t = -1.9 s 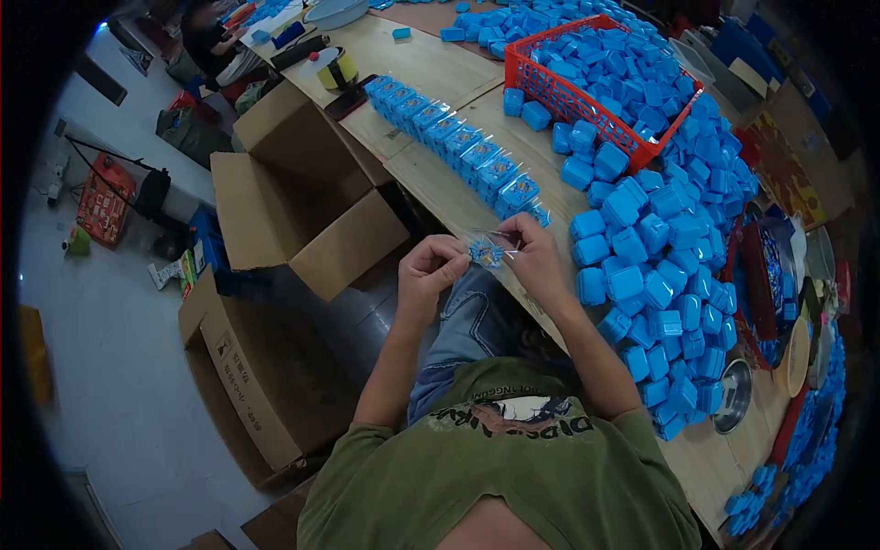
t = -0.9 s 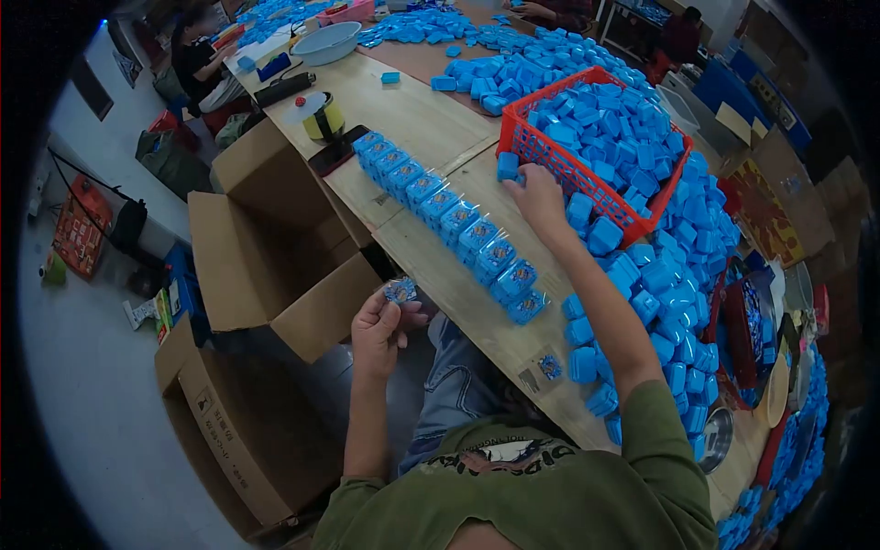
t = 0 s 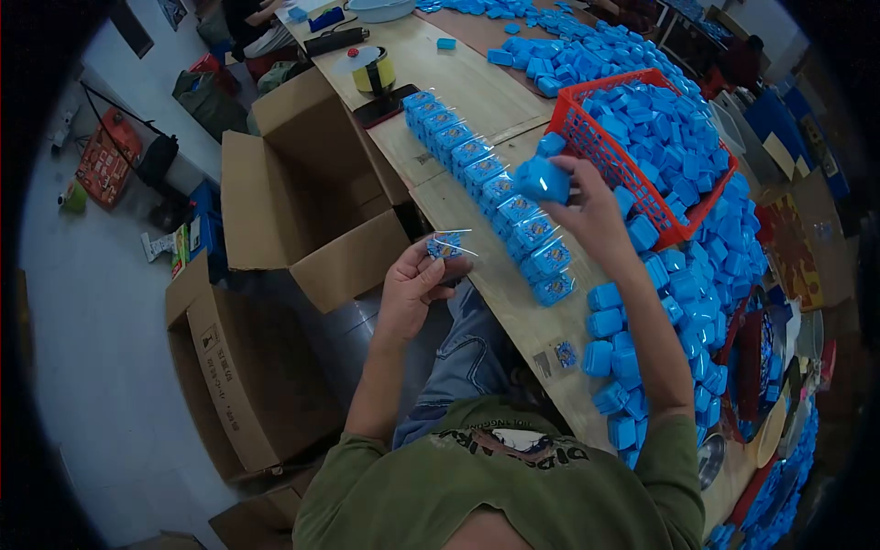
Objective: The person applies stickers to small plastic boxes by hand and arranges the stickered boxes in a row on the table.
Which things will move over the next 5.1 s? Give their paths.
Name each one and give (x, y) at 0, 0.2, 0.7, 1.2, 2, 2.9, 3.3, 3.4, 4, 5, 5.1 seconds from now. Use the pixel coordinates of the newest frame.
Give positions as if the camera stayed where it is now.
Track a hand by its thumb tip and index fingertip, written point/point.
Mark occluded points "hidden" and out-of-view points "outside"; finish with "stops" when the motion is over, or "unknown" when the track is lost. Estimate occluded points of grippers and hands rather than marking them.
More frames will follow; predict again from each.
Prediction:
clear printed plastic wrapper: (447, 246) (469, 258) (506, 296) (525, 315) (527, 301) (551, 320) (544, 333) (539, 332) (458, 119) (413, 83) (415, 88)
small blue plastic box: (540, 180) (538, 257) (562, 313) (569, 328) (559, 323) (559, 324) (547, 336) (542, 335) (458, 120) (413, 84) (415, 91)
left hand: (438, 261)/(442, 237) (461, 275)/(465, 248) (505, 319)/(510, 287) (528, 338)/(532, 302) (554, 322)/(531, 286) (581, 350)/(573, 331) (561, 365)/(560, 337) (558, 367)/(556, 338) (440, 301)/(452, 288) (397, 291)/(406, 284) (400, 289)/(409, 282)
right hand: (547, 207)/(553, 162) (545, 284)/(549, 234) (566, 336)/(576, 295) (576, 348)/(589, 313) (565, 343)/(600, 319) (589, 357)/(584, 355) (552, 374)/(580, 309) (546, 372)/(565, 300) (439, 132)/(489, 85) (397, 85)/(438, 59) (419, 73)/(447, 56)

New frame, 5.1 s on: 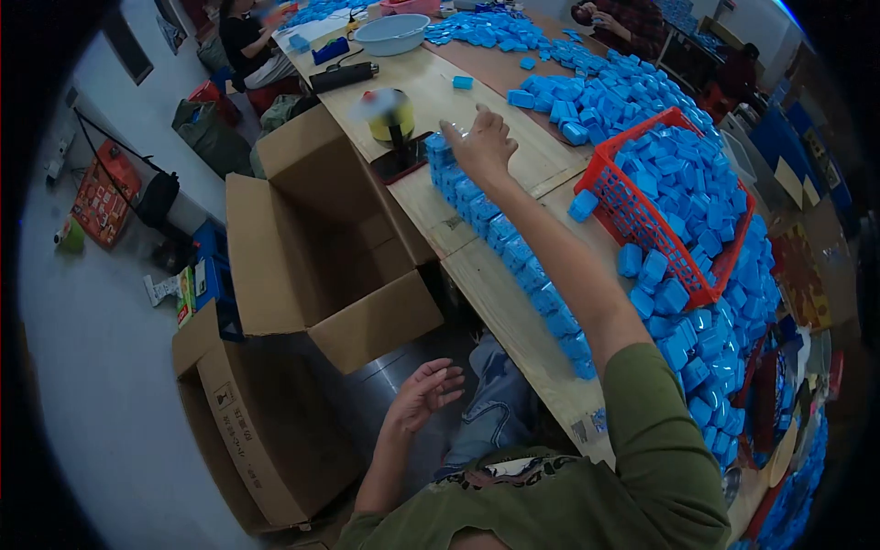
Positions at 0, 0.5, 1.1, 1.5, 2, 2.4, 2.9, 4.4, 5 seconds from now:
small blue plastic box: (583, 205) (577, 218) (670, 280) (600, 421) (593, 417) (593, 417) (593, 417) (593, 417) (605, 434)
clear printed plastic wrapper: (594, 423) (594, 423) (594, 423) (571, 406) (569, 419) (588, 437) (591, 442) (558, 430) (562, 434)
left hand: (440, 373)/(447, 362) (501, 386)/(498, 372) (581, 421)/(584, 399) (558, 409)/(546, 387) (555, 428)/(543, 402) (574, 436)/(568, 411) (571, 435)/(567, 413) (548, 437)/(551, 410) (553, 443)/(556, 415)
right hand: (452, 130)/(481, 109) (582, 212)/(575, 206) (667, 295)/(689, 257) (603, 436)/(608, 412) (583, 438)/(589, 413) (603, 445)/(598, 450) (611, 443)/(603, 440) (606, 435)/(617, 413) (602, 452)/(619, 427)

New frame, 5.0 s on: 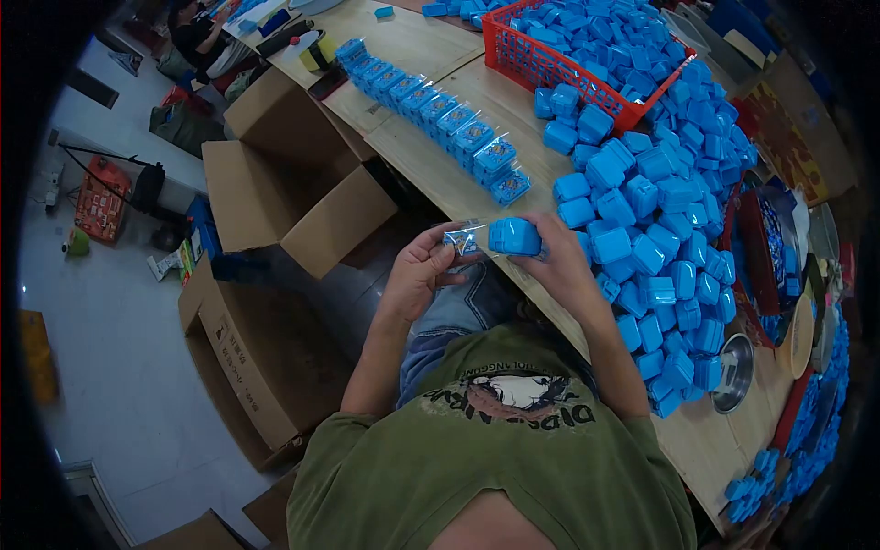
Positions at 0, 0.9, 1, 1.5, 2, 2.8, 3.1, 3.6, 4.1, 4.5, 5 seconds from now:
small blue plastic box: (513, 236) (507, 246) (504, 243) (499, 237) (492, 232) (479, 233) (462, 238) (385, 67) (358, 53) (358, 54) (362, 60)
clear printed plastic wrapper: (463, 241) (478, 247) (478, 240) (469, 230) (471, 223) (478, 234) (460, 238) (384, 66) (357, 51) (357, 52) (362, 57)
left hand: (450, 246)/(458, 225) (471, 253)/(473, 229) (473, 250)/(475, 226) (490, 233)/(478, 211) (494, 234)/(485, 218) (501, 250)/(499, 235) (477, 258)/(481, 239) (385, 231)/(400, 217) (370, 238)/(383, 231) (371, 242)/(383, 235) (392, 241)/(399, 235)
right hand: (515, 258)/(522, 220) (518, 264)/(512, 225) (517, 263)/(510, 224) (502, 258)/(517, 211) (527, 234)/(519, 241) (503, 266)/(527, 222) (470, 269)/(445, 193) (358, 83)/(398, 29) (341, 65)/(369, 20) (340, 66)/(368, 24) (366, 52)/(391, 16)

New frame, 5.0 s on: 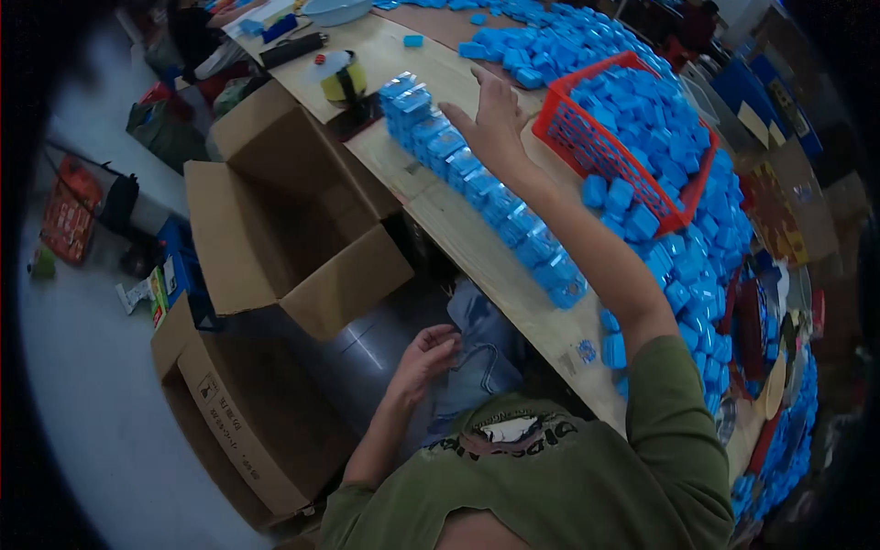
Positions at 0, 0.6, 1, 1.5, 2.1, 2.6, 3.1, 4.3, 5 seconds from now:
clear printed plastic wrapper: (584, 352) (584, 352) (588, 354) (601, 346) (593, 350) (594, 363) (595, 374) (596, 356) (590, 359)
left hand: (450, 341)/(450, 329) (567, 356)/(566, 327) (576, 361)/(575, 347) (602, 361)/(592, 354) (581, 349)/(578, 350) (586, 361)/(582, 359) (594, 396)/(587, 386) (597, 370)/(597, 347) (591, 376)/(591, 351)
right hand: (445, 112)/(484, 72) (659, 318)/(675, 300) (642, 361)/(653, 347) (615, 364)/(612, 355) (619, 362)/(609, 358) (606, 358)/(608, 352) (603, 376)/(603, 367) (638, 385)/(657, 351) (632, 386)/(653, 353)

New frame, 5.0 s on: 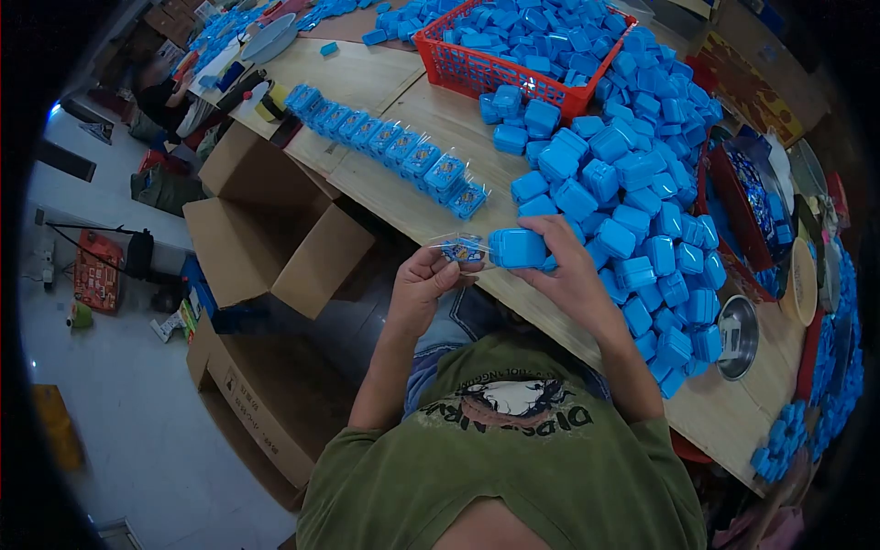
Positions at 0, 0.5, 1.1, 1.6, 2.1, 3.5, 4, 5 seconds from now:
clear printed plastic wrapper: (462, 252) (455, 248) (463, 255) (470, 257) (476, 245) (492, 246) (492, 247) (368, 133)
small blue plastic box: (517, 249) (521, 246) (517, 249) (513, 252) (502, 249) (494, 245) (493, 245) (365, 134)
left hand: (453, 265)/(460, 242) (452, 263)/(457, 236) (458, 272)/(463, 238) (463, 267)/(469, 242) (480, 252)/(475, 234) (513, 262)/(503, 243) (513, 265)/(503, 246) (371, 254)/(388, 238)
right hand: (518, 272)/(524, 225) (522, 272)/(527, 222) (521, 272)/(523, 225) (520, 270)/(519, 228) (513, 269)/(508, 228) (488, 293)/(533, 216) (485, 298)/(527, 220) (339, 161)/(355, 79)

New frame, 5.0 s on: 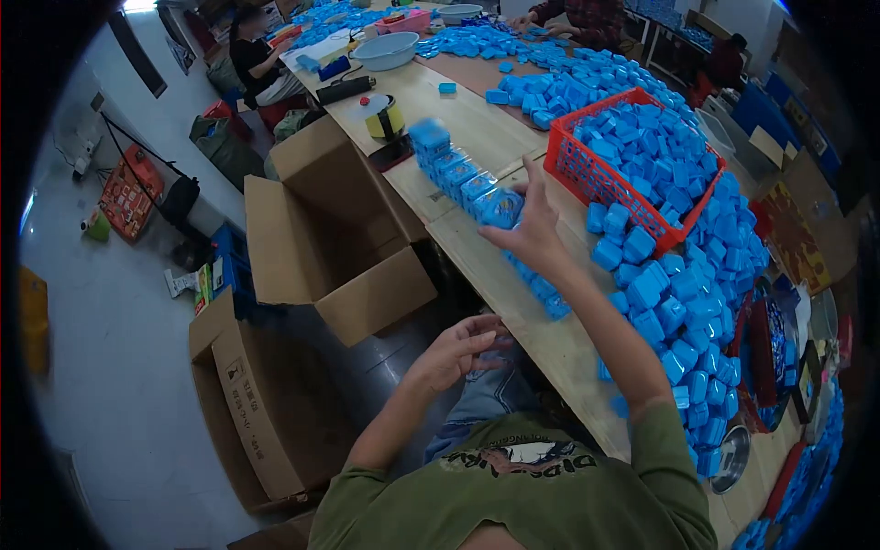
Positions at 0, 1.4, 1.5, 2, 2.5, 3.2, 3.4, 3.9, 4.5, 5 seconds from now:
clear printed plastic wrapper: (500, 208) (444, 152) stops
small blue plastic box: (500, 209) (443, 154) stops
stack of clear printed wrappers: hidden (743, 445) (743, 445) (725, 459) (726, 458) (728, 436) (630, 431) (556, 374) (561, 364) (572, 366)
clear printed plastic wrapper: hidden hidden hidden hidden hidden hidden hidden hidden (581, 345) (604, 343)
left hand: (490, 334)/(498, 320) (544, 345)/(549, 335) (579, 365)/(586, 356) (637, 407)/(643, 398) (634, 403)/(640, 389) (662, 442)/(669, 414) (629, 430)/(630, 412) (553, 369)/(553, 359) (563, 361)/(559, 355) (561, 380)/(570, 364)
right hand: (485, 233)/(530, 162) (564, 179)/(588, 149) (648, 231)/(664, 212) (735, 460)/(740, 460) (733, 466)/(736, 462) (740, 442)/(742, 446) (648, 427)/(658, 427) (574, 355)/(578, 354) (604, 335)/(605, 330) (629, 345)/(626, 340)

